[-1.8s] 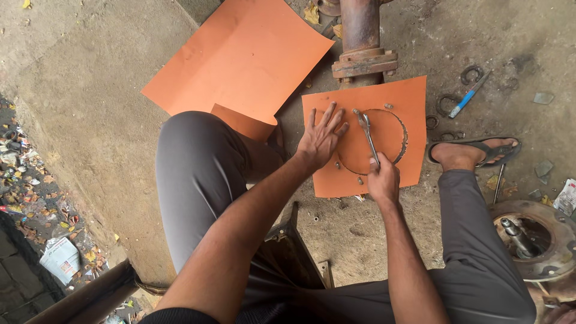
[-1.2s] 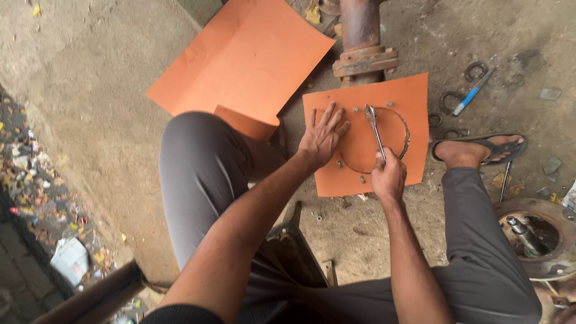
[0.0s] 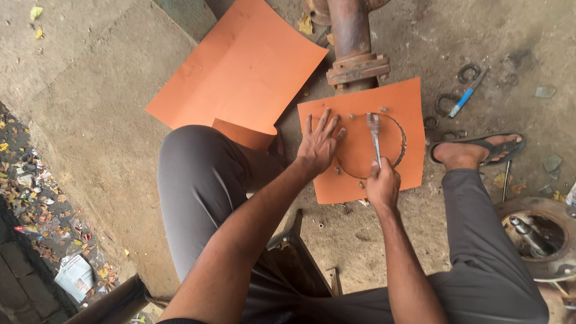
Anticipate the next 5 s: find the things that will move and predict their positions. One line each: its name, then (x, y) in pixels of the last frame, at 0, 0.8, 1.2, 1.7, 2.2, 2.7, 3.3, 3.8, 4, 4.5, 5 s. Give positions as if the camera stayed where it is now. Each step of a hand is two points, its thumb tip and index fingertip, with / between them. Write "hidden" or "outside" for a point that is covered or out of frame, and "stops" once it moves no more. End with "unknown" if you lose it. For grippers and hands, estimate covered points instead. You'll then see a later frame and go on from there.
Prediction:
silver open-ended wrench: (376, 147) (370, 151) (367, 154) (364, 149) (362, 149) (364, 148) (367, 152) (367, 149) (367, 150) (372, 178) (327, 185)
left hand: (329, 148)/(343, 126) (329, 148)/(343, 128) (327, 150)/(343, 128) (326, 153)/(338, 132) (327, 153)/(334, 133) (332, 152)/(336, 130) (332, 151)/(340, 133) (327, 152)/(340, 134) (326, 154)/(340, 134) (327, 152)/(339, 143) (328, 151)/(341, 141)
right hand: (374, 162)/(375, 164) (370, 166)/(371, 169) (369, 170)/(370, 172) (370, 163)/(370, 159) (369, 164)/(370, 158) (371, 163)/(371, 158) (373, 168)/(374, 162) (375, 165)/(376, 157) (376, 167)/(376, 159) (358, 190)/(358, 182) (316, 193)/(318, 189)

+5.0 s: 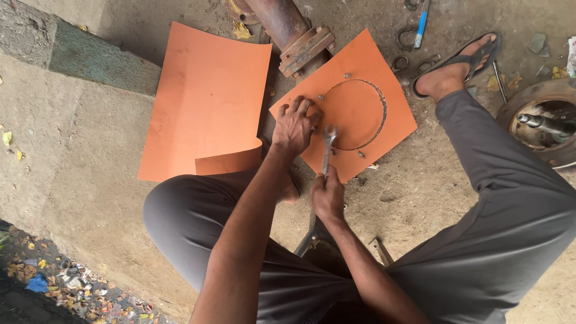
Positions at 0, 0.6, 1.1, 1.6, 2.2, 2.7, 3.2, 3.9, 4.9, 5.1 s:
right hand: (319, 173)/(320, 169) (319, 175)/(320, 170) (318, 177)/(319, 176) (316, 172)/(318, 169) (311, 170)/(312, 166) (314, 169)/(314, 164) (317, 170)/(317, 167) (318, 167)/(317, 169) (329, 167)/(329, 170) (324, 173)/(322, 179)

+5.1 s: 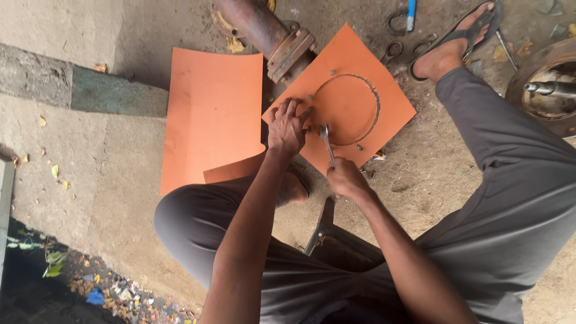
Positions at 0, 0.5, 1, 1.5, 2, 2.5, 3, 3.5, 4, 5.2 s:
silver open-ended wrench: (330, 155) (320, 145) (328, 142) (328, 139) (323, 131) (324, 129) (330, 126) (331, 127) (332, 122) (333, 121)
left hand: (307, 131)/(311, 108) (307, 130)/(307, 105) (305, 139)/(308, 122) (299, 143)/(308, 118) (294, 144)/(310, 115) (291, 144)/(310, 116) (299, 150)/(312, 119) (300, 151)/(311, 119) stops
right hand: (329, 167)/(329, 172) (314, 158)/(312, 161) (319, 156)/(318, 152) (324, 153)/(325, 148) (324, 151)/(326, 149) (328, 151)/(328, 145) (340, 148)/(341, 144) (342, 143)/(341, 138) (347, 135)/(346, 127) (333, 140)/(332, 141)

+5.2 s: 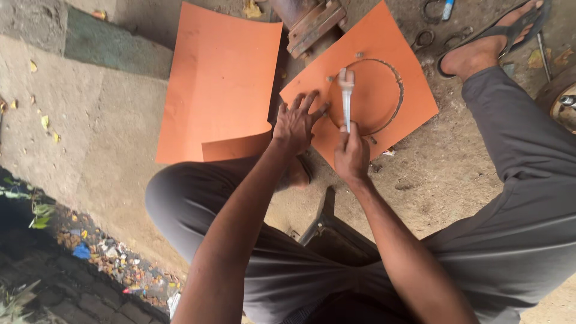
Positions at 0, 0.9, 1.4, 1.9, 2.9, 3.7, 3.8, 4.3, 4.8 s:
silver open-ended wrench: (347, 110) (345, 109) (353, 104) (346, 111) (350, 117) (340, 115) (340, 116) (337, 123) (333, 121)
right hand: (343, 130)/(342, 130) (341, 127)/(341, 125) (345, 126)/(347, 128) (343, 127)/(344, 129) (348, 134)/(347, 135) (340, 134)/(343, 141) (340, 136)/(343, 143) (331, 140)/(346, 112) (330, 133)/(344, 104)

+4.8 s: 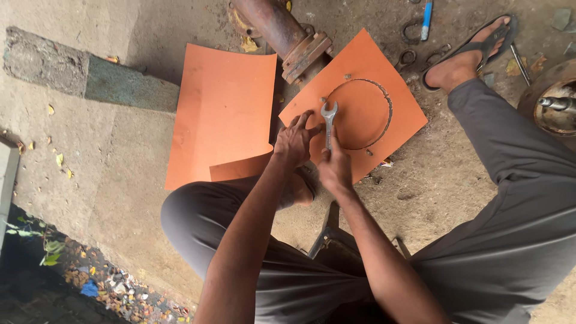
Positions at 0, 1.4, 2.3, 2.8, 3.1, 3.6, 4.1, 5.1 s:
silver open-ended wrench: (328, 137) (337, 139) (338, 142) (342, 141) (340, 144) (331, 148) (330, 145) (335, 150)
right hand: (327, 149)/(337, 120) (333, 153)/(342, 126) (335, 159)/(341, 128) (337, 158)/(346, 126) (334, 159)/(342, 131) (330, 160)/(341, 132) (333, 161)/(337, 126) (334, 164)/(340, 133)

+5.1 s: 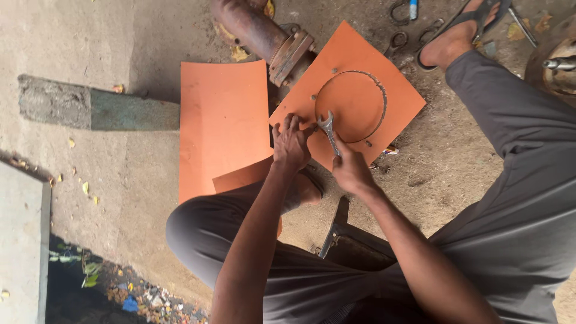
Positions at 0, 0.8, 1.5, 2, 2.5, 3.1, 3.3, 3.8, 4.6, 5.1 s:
silver open-ended wrench: (334, 144) (344, 140) (343, 135) (346, 131) (347, 135) (338, 144) (335, 148) (335, 147) (329, 139) (330, 131)
right hand: (336, 158)/(337, 126) (337, 155)/(341, 129) (341, 158)/(344, 125) (341, 155)/(337, 134) (342, 155)/(339, 126) (342, 159)/(341, 130) (341, 164)/(338, 131) (342, 161)/(336, 132) (327, 146)/(332, 120) (325, 139)/(333, 115)

